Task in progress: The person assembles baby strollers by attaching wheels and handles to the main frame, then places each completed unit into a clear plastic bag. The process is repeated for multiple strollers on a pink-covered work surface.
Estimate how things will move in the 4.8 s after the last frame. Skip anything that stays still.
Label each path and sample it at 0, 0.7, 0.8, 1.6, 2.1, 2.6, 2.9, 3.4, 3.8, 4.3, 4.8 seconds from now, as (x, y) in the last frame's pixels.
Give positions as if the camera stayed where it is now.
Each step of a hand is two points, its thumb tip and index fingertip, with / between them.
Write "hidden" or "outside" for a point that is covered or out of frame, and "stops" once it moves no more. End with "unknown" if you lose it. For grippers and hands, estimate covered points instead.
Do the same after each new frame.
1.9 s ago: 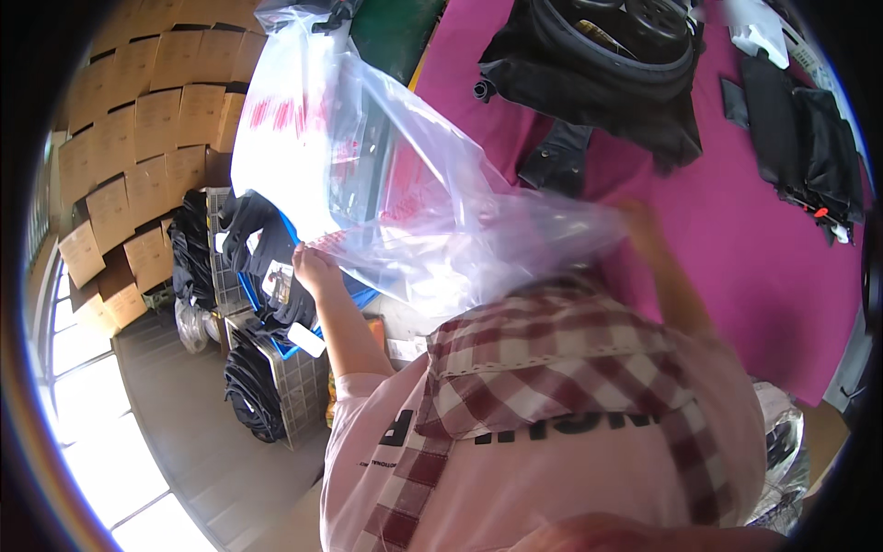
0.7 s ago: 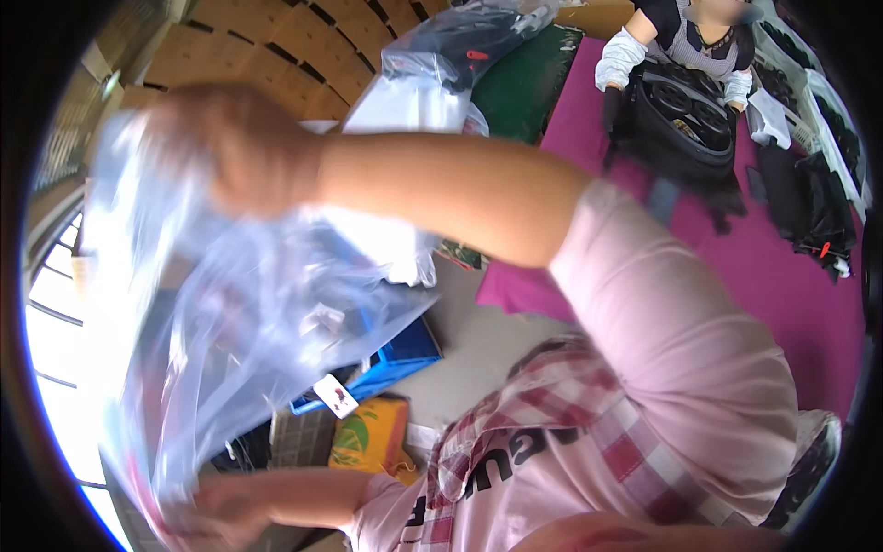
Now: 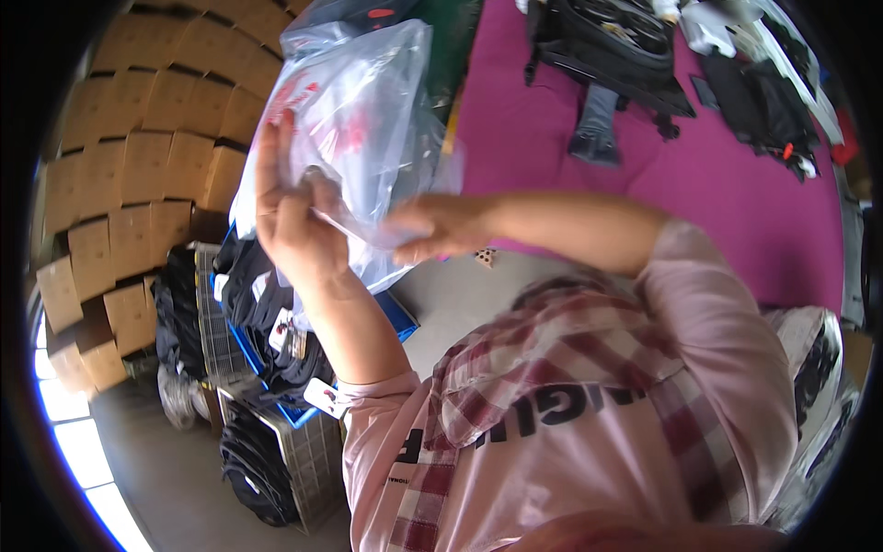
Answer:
clear plastic bag: (356, 145) (475, 170) (490, 170) (501, 132) (490, 123) (480, 97) (483, 111) (489, 92) (488, 89) (497, 83) (504, 127)
left hand: (305, 195)/(275, 132) (504, 23)/(476, 1) (525, 22)/(499, 2) outside outside outside outside outside outside outside outside
right hand: (406, 242)/(400, 212) (583, 188)/(587, 182) (606, 189)/(612, 184) (641, 86)/(637, 92) (592, 135)/(586, 132) (588, 121)/(583, 115) (590, 117)/(585, 114) (560, 148)/(554, 147) (598, 85)/(605, 70) (574, 116)/(566, 104) (637, 120)/(634, 108)

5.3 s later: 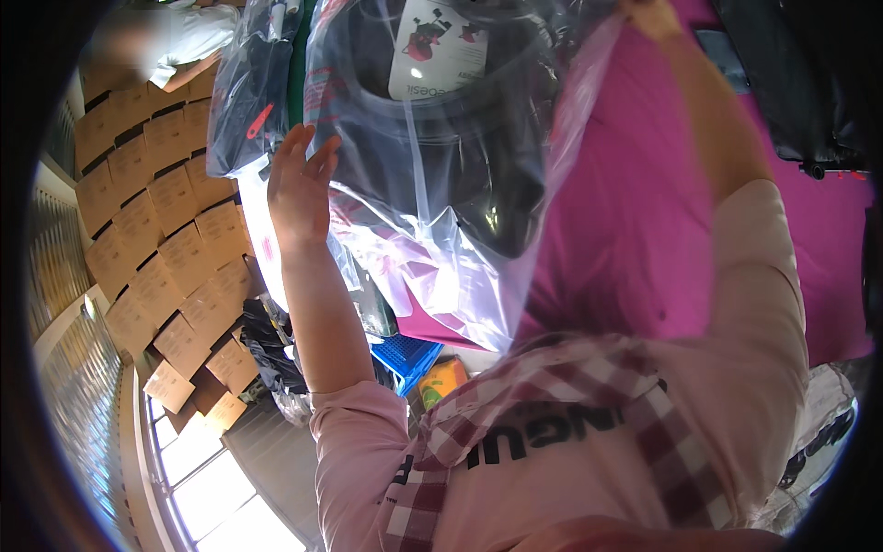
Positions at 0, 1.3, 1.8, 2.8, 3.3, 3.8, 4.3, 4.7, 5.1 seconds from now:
clear plastic bag: (441, 159) (462, 79) (416, 4) stops
folded black stroller frame: (793, 86) (793, 86) (793, 86) (793, 86) (793, 86) hidden hidden (837, 181) (707, 369)
left hand: (295, 142)/(299, 124) (422, 248)/(417, 225) (426, 247)/(428, 228) (464, 240)/(468, 225) (495, 271)/(486, 242) (489, 277)/(479, 248) (500, 275)/(492, 251) (498, 255)/(492, 237) (599, 196)/(594, 164)
right hand: (624, 1)/outside (582, 299)/(590, 290) (587, 290)/(592, 286) (610, 282)/(613, 281) (680, 230)/(681, 230) (788, 135)/(805, 167) (796, 143)/(809, 154) (769, 220)/(780, 215) (654, 355)/(672, 343)

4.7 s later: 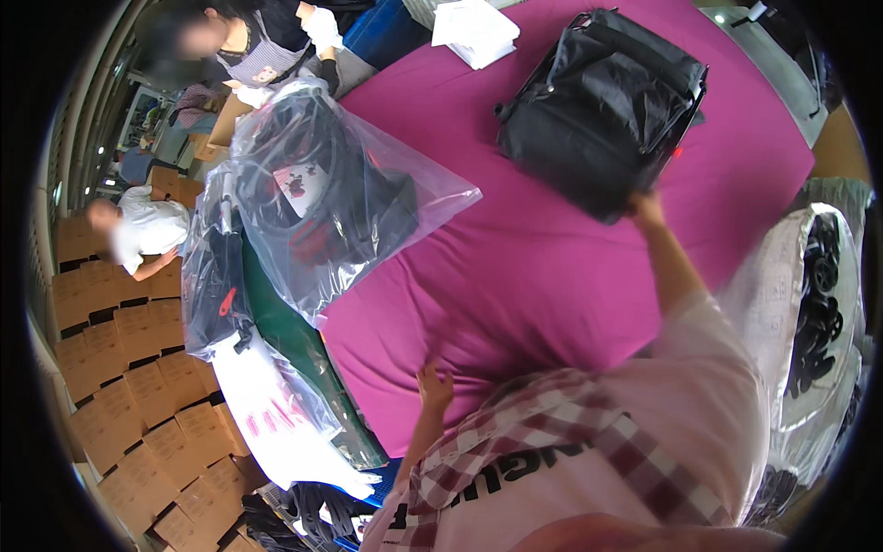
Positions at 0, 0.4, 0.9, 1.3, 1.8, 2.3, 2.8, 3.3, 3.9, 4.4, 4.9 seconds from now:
folded black stroller frame: (604, 113) (587, 257) (572, 287) (505, 307) (501, 289) (505, 283) (513, 280) (512, 257) (528, 241) (520, 271) (497, 263)
left hand: (448, 372)/(437, 362) (486, 279)/(471, 261) (467, 295)/(463, 287) (423, 379)/(419, 371) (440, 388)/(433, 382) (443, 384)/(441, 376) (462, 394)/(461, 395) (473, 386)/(475, 380) (482, 374)/(481, 363) (469, 370)/(458, 350) (596, 364)/(597, 336)
right hand: (627, 197)/(635, 186) (617, 361)/(627, 343) (607, 372)/(619, 359) (582, 381)/(603, 359) (594, 354)/(604, 330) (609, 351)/(608, 344) (629, 349)/(628, 337) (639, 302)/(634, 296) (644, 290)/(651, 288) (649, 385)/(648, 381) (735, 300)/(735, 292)

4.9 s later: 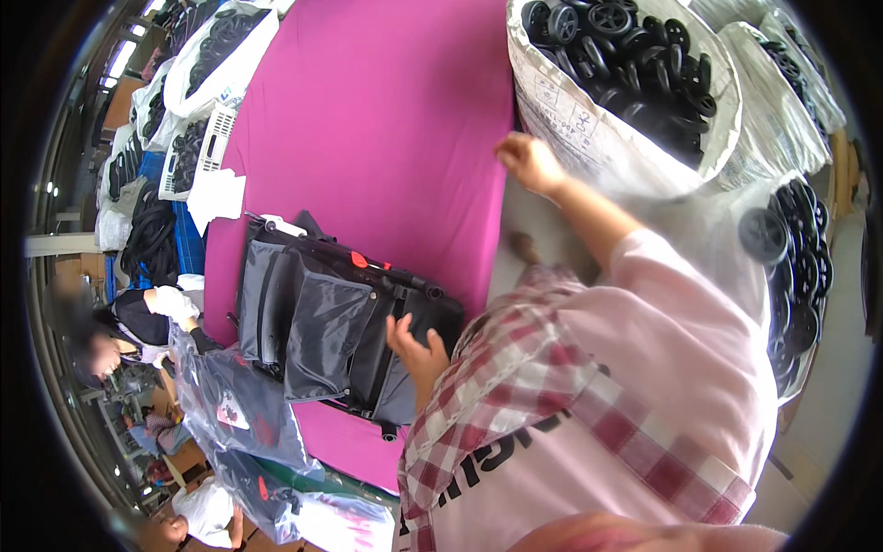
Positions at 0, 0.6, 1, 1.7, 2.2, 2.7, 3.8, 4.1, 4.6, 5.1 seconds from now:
black stroller canopy with tag: hidden hidden hidden (482, 550) (482, 550) (481, 541) outside (376, 398) (376, 374) (377, 369)
left hand: (432, 332)/(407, 316) (446, 309)/(425, 300) (452, 393)/(431, 395) (493, 484)/(487, 489) (503, 506)/(503, 510) outside outside (458, 471)/(442, 464) (426, 465)/(417, 455) (404, 443)/(400, 431)
right hand: (503, 156)/(500, 149) (502, 97)/(496, 95) (437, 238)/(432, 238) (429, 461)/(426, 461) (427, 482)/(421, 480) (449, 472)/(443, 466) (426, 448)/(417, 438) (398, 399)/(389, 390) (390, 406)/(384, 374) (369, 462)/(337, 439)

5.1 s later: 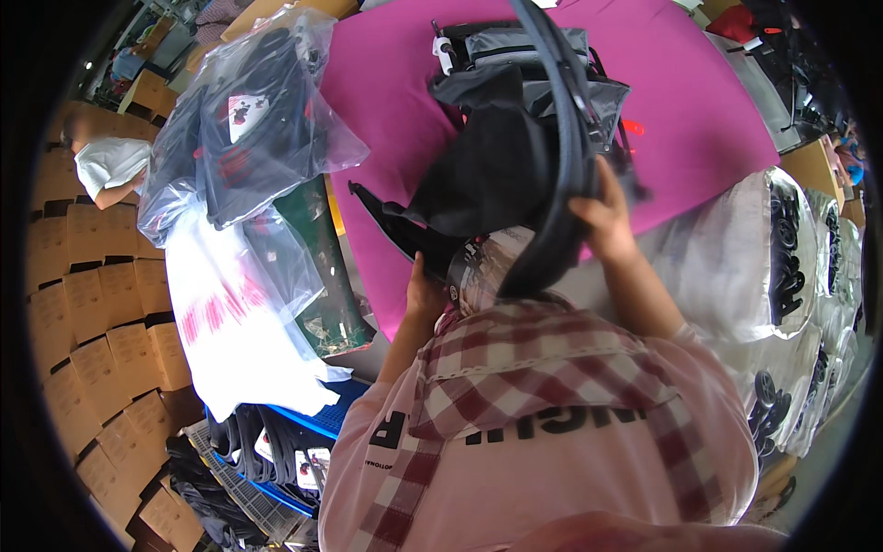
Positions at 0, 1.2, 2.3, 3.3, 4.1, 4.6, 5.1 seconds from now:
black stroller canopy with tag: (504, 186) (550, 149) (609, 171) (539, 193) (515, 186) (513, 137) (526, 173)
left hand: (432, 261)/(434, 250) (460, 125)/(417, 114) (534, 123)/(504, 98) (457, 153)/(437, 151) (477, 170)/(456, 149) (440, 109)/(419, 111) (450, 170)/(443, 159)
right hand: (576, 203)/(574, 155) (684, 107)/(675, 97) (708, 100)/(681, 101) (629, 133)/(625, 117) (598, 134)/(601, 120) (572, 84)/(571, 77) (575, 72)/(575, 71)

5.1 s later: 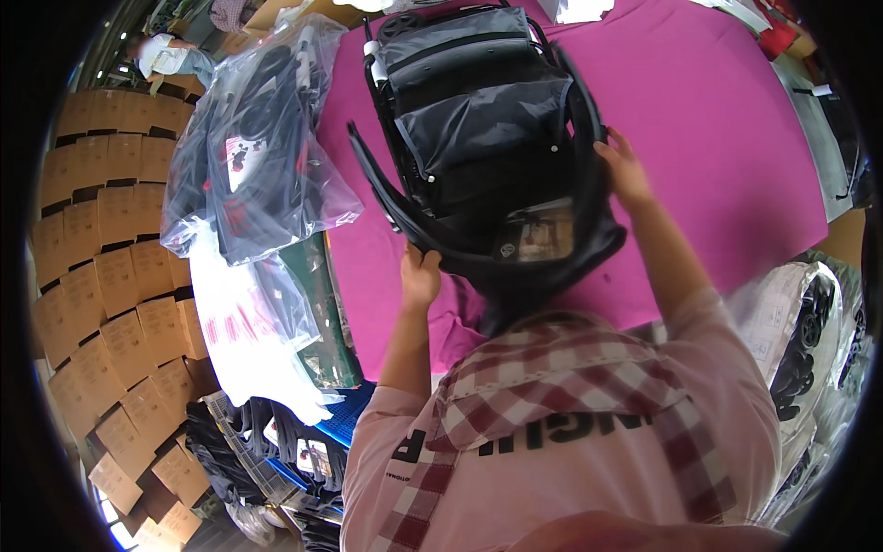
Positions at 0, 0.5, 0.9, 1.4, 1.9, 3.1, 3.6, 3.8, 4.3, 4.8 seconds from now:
black stroller canopy with tag: (517, 262) (504, 267) (507, 234) (500, 181) (498, 169) (521, 173) stops
black stroller wheels: hidden hidden hidden hidden hidden (754, 330) (736, 318) (745, 319) (764, 344) (826, 295)
left hand: (433, 253)/(429, 235) (412, 202)/(396, 189) (415, 172)/(405, 175) (427, 129)/(402, 121) (436, 145)/(409, 130) (529, 294)/(528, 266) (560, 289)/(557, 267) (579, 288)/(576, 268) (592, 307)/(592, 290) (588, 297)/(586, 282)
right hand: (600, 141)/(605, 130) (565, 149)/(581, 144) (559, 122)/(579, 119) (522, 87)/(539, 68) (580, 173)/(587, 144) (769, 336)/(774, 337) (723, 341)/(730, 337) (736, 337)/(739, 334) (734, 329)/(729, 329) (812, 301)/(815, 305)

